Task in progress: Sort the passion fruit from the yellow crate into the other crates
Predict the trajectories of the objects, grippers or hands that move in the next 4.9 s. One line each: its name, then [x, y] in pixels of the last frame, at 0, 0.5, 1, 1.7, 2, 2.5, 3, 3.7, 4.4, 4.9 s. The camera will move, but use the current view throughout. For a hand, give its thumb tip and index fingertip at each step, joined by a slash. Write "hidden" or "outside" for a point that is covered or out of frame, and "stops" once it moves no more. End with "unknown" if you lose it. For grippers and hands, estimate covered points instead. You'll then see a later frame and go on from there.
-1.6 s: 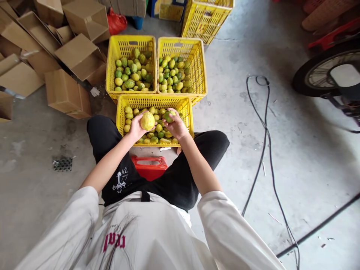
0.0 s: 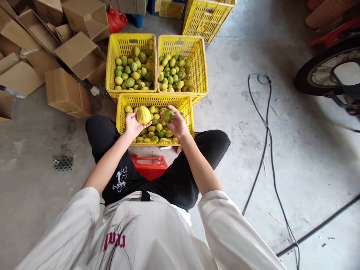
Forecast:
large yellow passion fruit: [143, 115] [144, 115] [145, 114] [147, 118] [148, 116] [148, 112] [145, 114] [142, 122] [150, 116] [144, 122]
green passion fruit: [168, 116] [174, 114] [176, 111] [173, 115] [171, 115] [167, 113] [177, 115] [175, 122] [173, 120] [170, 119]
left hand: [136, 110]/[142, 108] [140, 108]/[142, 108] [136, 110]/[143, 107] [144, 110]/[148, 109] [141, 113]/[147, 108] [146, 110]/[145, 111] [141, 107]/[142, 110] [136, 105]/[148, 111] [143, 108]/[149, 109] [142, 110]/[148, 109]
right hand: [170, 110]/[170, 107] [169, 113]/[173, 107] [181, 109]/[180, 102] [168, 112]/[175, 111] [172, 110]/[174, 110] [169, 111]/[169, 111] [184, 102]/[176, 111] [176, 106]/[173, 115] [170, 111]/[172, 114] [174, 109]/[171, 110]

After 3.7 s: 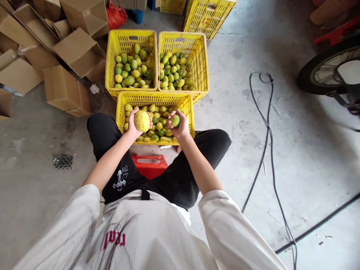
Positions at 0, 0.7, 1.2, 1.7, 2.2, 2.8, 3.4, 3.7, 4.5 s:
large yellow passion fruit: [142, 121] [150, 115] [144, 121] [147, 116] [147, 116] [146, 120] [143, 115] [146, 119] [144, 110]
green passion fruit: [175, 121] [173, 119] [170, 118] [171, 116] [166, 114] [173, 113] [179, 118] [175, 118] [169, 112]
left hand: [136, 104]/[148, 110] [143, 107]/[149, 108] [142, 109]/[148, 108] [140, 109]/[147, 105] [140, 109]/[148, 107] [145, 110]/[145, 114] [137, 107]/[140, 109] [144, 110]/[145, 113] [143, 103]/[145, 105]
right hand: [176, 105]/[173, 114] [170, 110]/[173, 113] [174, 108]/[171, 109] [171, 106]/[170, 112] [170, 109]/[168, 105] [178, 103]/[170, 107] [186, 104]/[176, 113] [178, 105]/[171, 112] [172, 104]/[169, 108]

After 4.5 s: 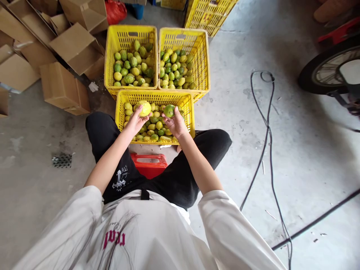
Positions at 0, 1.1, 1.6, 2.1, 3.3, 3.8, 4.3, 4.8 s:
large yellow passion fruit: [144, 109] [143, 119] [150, 127] [150, 122] [152, 134] [138, 109] [123, 68] [123, 68]
green passion fruit: [169, 111] [176, 120] [166, 132] [163, 125] [162, 133] hidden hidden hidden
left hand: [142, 102]/[144, 104] [134, 100]/[153, 114] [149, 109]/[159, 132] [145, 107]/[157, 122] [159, 127]/[152, 133] [148, 118]/[136, 103] [145, 119]/[139, 94] [142, 130]/[145, 118]
right hand: [172, 103]/[169, 107] [177, 101]/[168, 114] [156, 119]/[154, 130] [162, 115]/[159, 122] [160, 134]/[159, 131] [161, 136]/[160, 133] unknown

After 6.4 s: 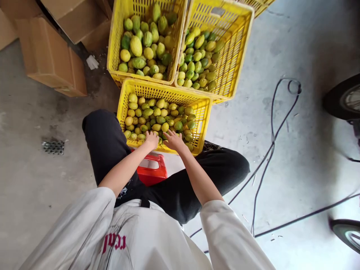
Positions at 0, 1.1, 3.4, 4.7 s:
yellow-green passion fruit: hidden hidden [163, 118] [144, 145]
left hand: [155, 143]/[158, 139] [159, 145]/[161, 139] [164, 101]/[171, 108] [151, 138]/[155, 135]
right hand: [164, 141]/[163, 133] [163, 138]/[161, 131] [164, 112]/[171, 111] [153, 149]/[160, 140]

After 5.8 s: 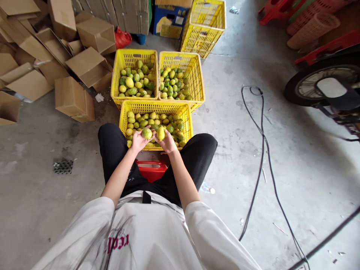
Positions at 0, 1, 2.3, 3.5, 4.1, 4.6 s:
left hand: [143, 130]/[150, 125] [149, 134]/[153, 133] [145, 129]/[149, 126] [151, 134]/[154, 132] [148, 133]/[152, 132] [152, 133]/[149, 131]
right hand: [162, 129]/[161, 130] [159, 133]/[162, 131] [164, 131]/[163, 129] [156, 136]/[159, 132] [158, 134]/[160, 132] [158, 132]/[163, 133]

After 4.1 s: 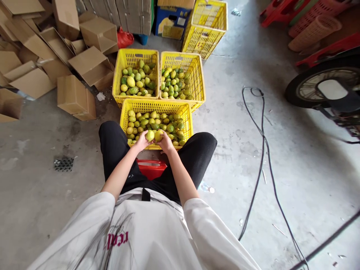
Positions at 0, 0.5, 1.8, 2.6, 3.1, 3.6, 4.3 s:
left hand: [149, 131]/[152, 130] [152, 131]/[149, 129] [148, 132]/[153, 128] [151, 131]/[152, 130] [150, 130]/[148, 129] [148, 132]/[152, 127] [155, 136]/[153, 129]

